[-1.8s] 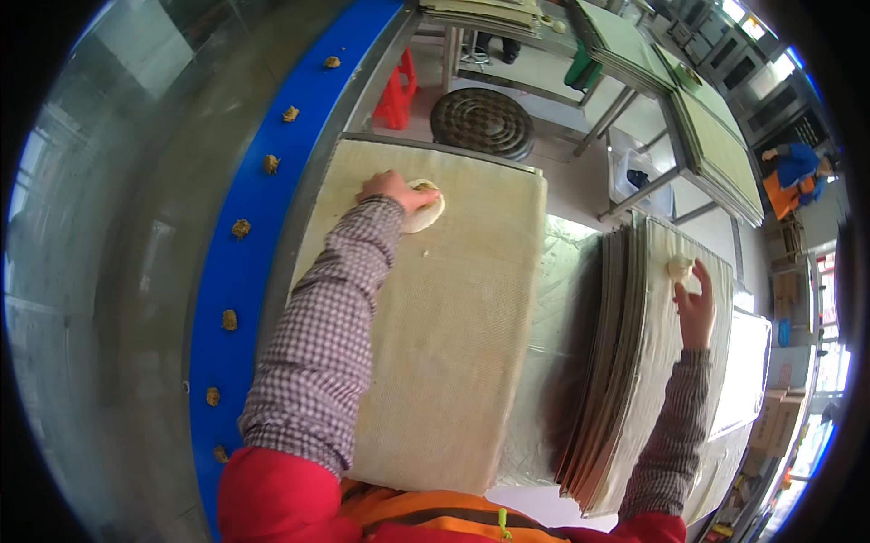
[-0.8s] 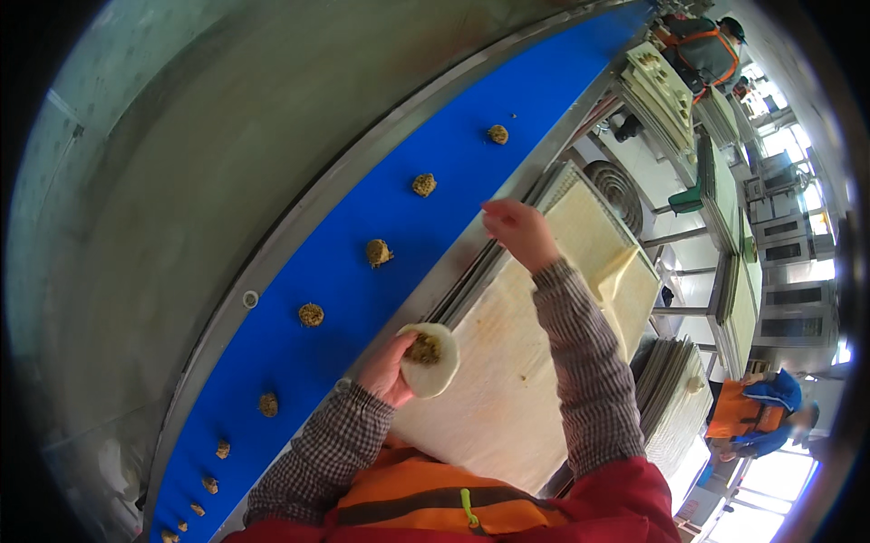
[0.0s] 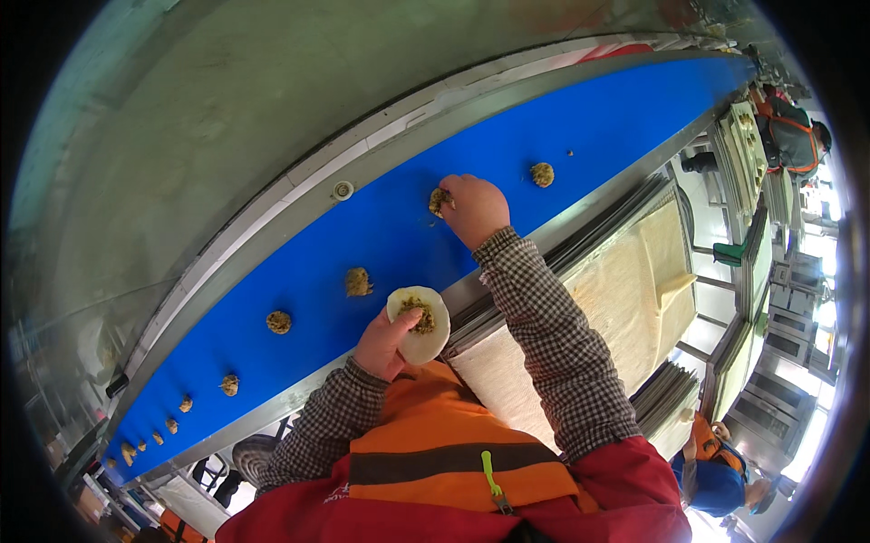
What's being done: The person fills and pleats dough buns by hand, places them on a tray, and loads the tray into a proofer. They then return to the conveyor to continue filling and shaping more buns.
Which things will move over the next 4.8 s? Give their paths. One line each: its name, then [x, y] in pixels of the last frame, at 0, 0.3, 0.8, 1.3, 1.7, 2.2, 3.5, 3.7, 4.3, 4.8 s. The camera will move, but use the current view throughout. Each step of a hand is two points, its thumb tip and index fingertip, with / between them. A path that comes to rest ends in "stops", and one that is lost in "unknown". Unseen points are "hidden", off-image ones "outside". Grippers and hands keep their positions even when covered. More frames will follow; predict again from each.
white dough wrapper with filling (bun): [419, 323] [446, 276] [458, 254] [547, 210] [577, 226] [450, 253] [561, 171] [592, 193] [610, 190] [627, 202]
brown lump of filling: [440, 202] [471, 199] [513, 193] [590, 181] hidden hidden hidden hidden hidden hidden
left hand: [418, 308]/[424, 294] [443, 263]/[443, 251] [455, 242]/[452, 231] [533, 184]/[547, 189] [584, 215]/[582, 211] [454, 242]/[450, 235] [567, 172]/[562, 164] [595, 191]/[593, 183] [616, 187]/[612, 184] [632, 203]/[627, 200]
right hand: [445, 200]/[451, 186] [467, 201]/[470, 193] [500, 191]/[495, 189] [569, 197]/[566, 191] [600, 222]/[602, 208] [477, 187]/[471, 178] [581, 177]/[582, 168] [617, 200]/[618, 195] [631, 194]/[633, 188] [641, 207]/[641, 206]

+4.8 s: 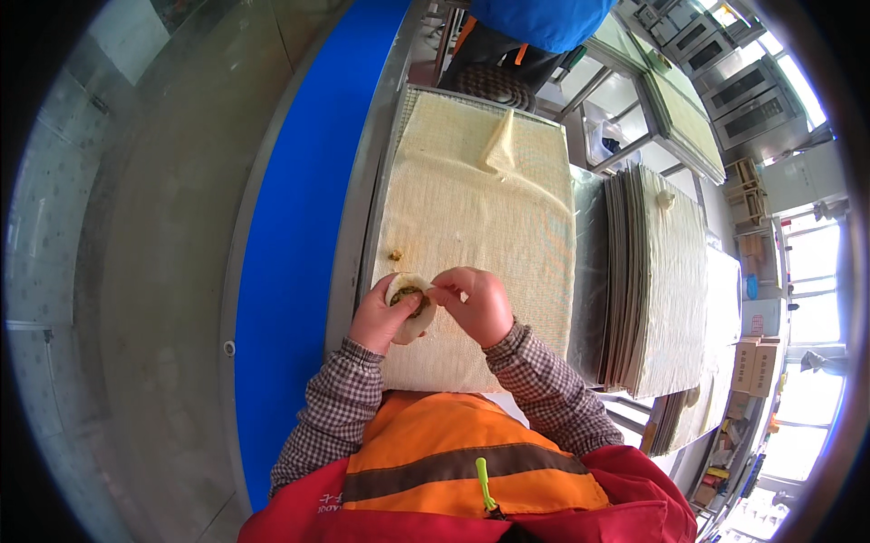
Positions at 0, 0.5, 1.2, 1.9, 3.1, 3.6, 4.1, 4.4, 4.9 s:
white dough wrapper with filling (bun): [411, 307] [429, 324] [455, 327] [470, 307] [470, 330] [469, 316] [474, 322] [468, 329] [471, 333]
left hand: [419, 295]/[418, 281] [444, 311]/[444, 301] [463, 318]/[465, 306] [474, 313]/[474, 291] [471, 307]/[474, 309] [446, 279]/[468, 300] [452, 284]/[477, 308] [455, 289]/[472, 321] [460, 300]/[477, 315]
right hand: [433, 293]/[434, 284] [455, 307]/[453, 293] [482, 315]/[480, 307] [492, 310]/[494, 301] [490, 322]/[491, 313] [489, 321]/[491, 311] [489, 327]/[492, 315] [486, 333]/[487, 320] [489, 337]/[492, 322]

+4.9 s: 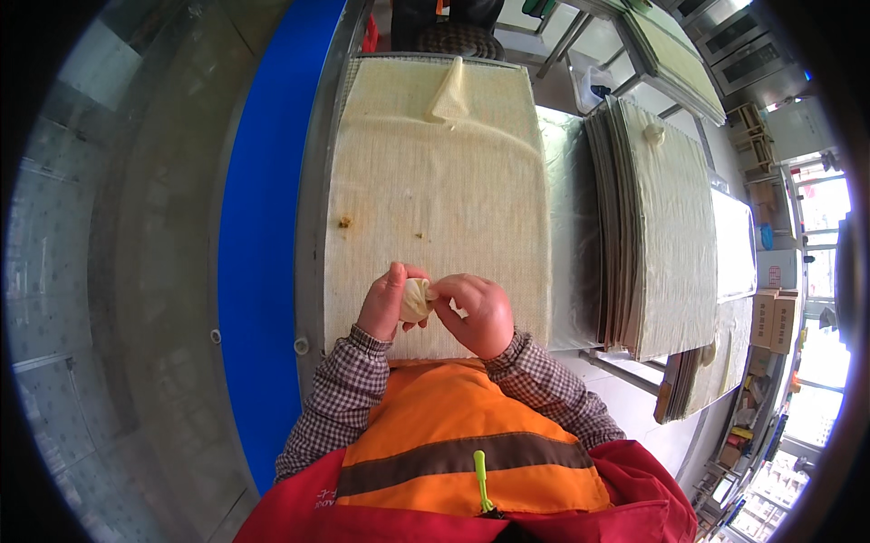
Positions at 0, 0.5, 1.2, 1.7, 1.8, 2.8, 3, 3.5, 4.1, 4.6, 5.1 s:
white dough wrapper with filling (bun): [416, 299] [422, 303] [421, 305] [415, 307] [411, 304] [383, 301] [350, 315] [337, 310] stops
left hand: [396, 264]/[429, 278] [410, 266]/[433, 279] [413, 273]/[430, 287] [400, 268]/[425, 285] [385, 258]/[420, 287] [357, 266]/[391, 285] [313, 281]/[358, 297] [302, 280]/[345, 293] [306, 270]/[350, 289] [310, 266]/[353, 283] [304, 274]/[345, 284]
right hand: [435, 301]/[435, 284] [441, 302]/[441, 293] [440, 307]/[439, 298] [434, 314]/[432, 301] [429, 317]/[426, 300] [388, 293]/[386, 282] [361, 226]/[360, 220] [368, 218]/[369, 212] [362, 223]/[365, 223] [349, 301]/[337, 292] [362, 272]/[355, 240]

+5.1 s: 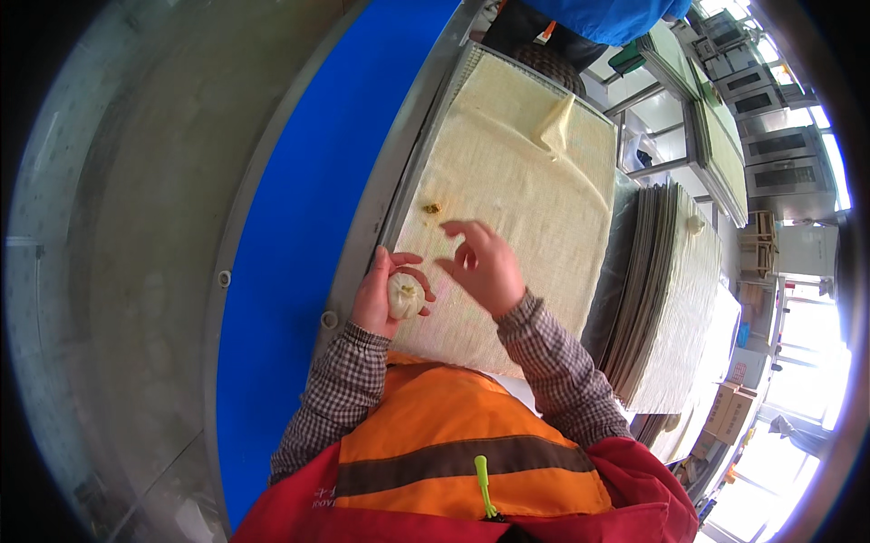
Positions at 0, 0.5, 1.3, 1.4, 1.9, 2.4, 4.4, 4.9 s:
white dough wrapper with filling (bun): [405, 295] [382, 301] [417, 308] [409, 314] [410, 318] [414, 305] [596, 291] [703, 236]
left hand: [377, 247]/[417, 272] [347, 256]/[389, 279] [400, 264]/[434, 286] [393, 270]/[427, 288] [387, 280]/[421, 287] [389, 270]/[425, 278] [498, 247]/[520, 266] [632, 265]/[628, 273]
right hand: [441, 266]/[446, 232] [433, 228]/[431, 218] [558, 140]/[567, 122] [575, 138]/[587, 123] [479, 92]/[485, 69] [483, 74]/[492, 53] [583, 310]/[603, 276] [699, 239]/[707, 229]

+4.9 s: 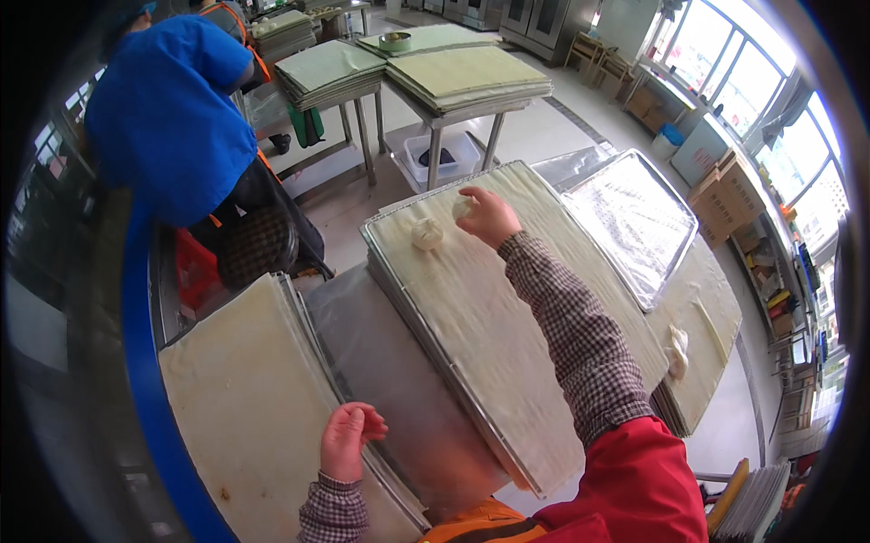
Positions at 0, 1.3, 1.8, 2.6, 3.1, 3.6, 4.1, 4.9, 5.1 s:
white dough wrapper with filling (bun): [465, 209] [316, 462] [272, 540] [286, 520] [284, 515] [280, 521] [281, 518] [461, 202] [458, 204]
left hand: [355, 415]/[370, 415] [267, 451]/[290, 450] [235, 530]/[248, 531] [231, 516]/[243, 504] [230, 511]/[244, 501] [231, 514]/[243, 517] [231, 500]/[257, 477] [313, 476]/[348, 471] [319, 471]/[353, 468]
right hand: [461, 223]/[462, 195] [305, 476]/[287, 468] [232, 487]/[225, 483] [241, 481]/[240, 477] [236, 506]/[237, 501] [246, 541]/[231, 533] [276, 538]/[247, 514] [410, 223]/[421, 181] [456, 211]/[467, 181]

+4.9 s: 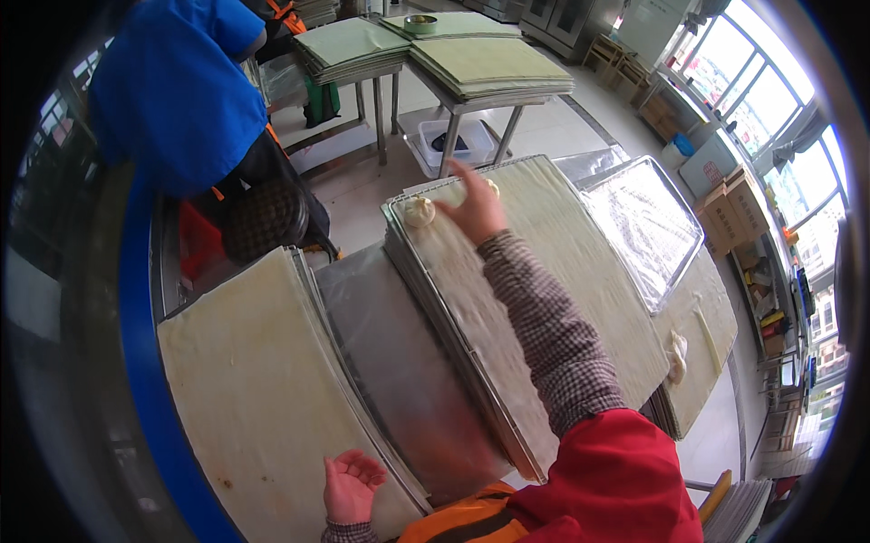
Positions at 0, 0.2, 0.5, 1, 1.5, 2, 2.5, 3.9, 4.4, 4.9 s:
white dough wrapper with filling (bun): [489, 190] [484, 192] [476, 179] [466, 190] stops
small brown scrap of filling: [226, 482] [226, 482] [226, 482] [226, 482] [226, 482] [248, 463] hidden hidden hidden hidden
left hand: [319, 459]/[356, 455] [326, 455]/[361, 452] [330, 455]/[364, 452] [339, 473]/[367, 468] [291, 526]/[306, 523] [264, 538]/[279, 538] outside [337, 509]/[338, 496] [372, 462]/[376, 455] [396, 479]/[405, 474]
right hand: [437, 206]/[451, 165] [480, 198]/[492, 170] [472, 192]/[475, 165] [485, 177]/[487, 160] [251, 472]/[242, 461] [259, 457]/[258, 447] [227, 524]/[219, 512] [414, 473]/[414, 465] [452, 459]/[453, 452] [469, 501]/[469, 493]

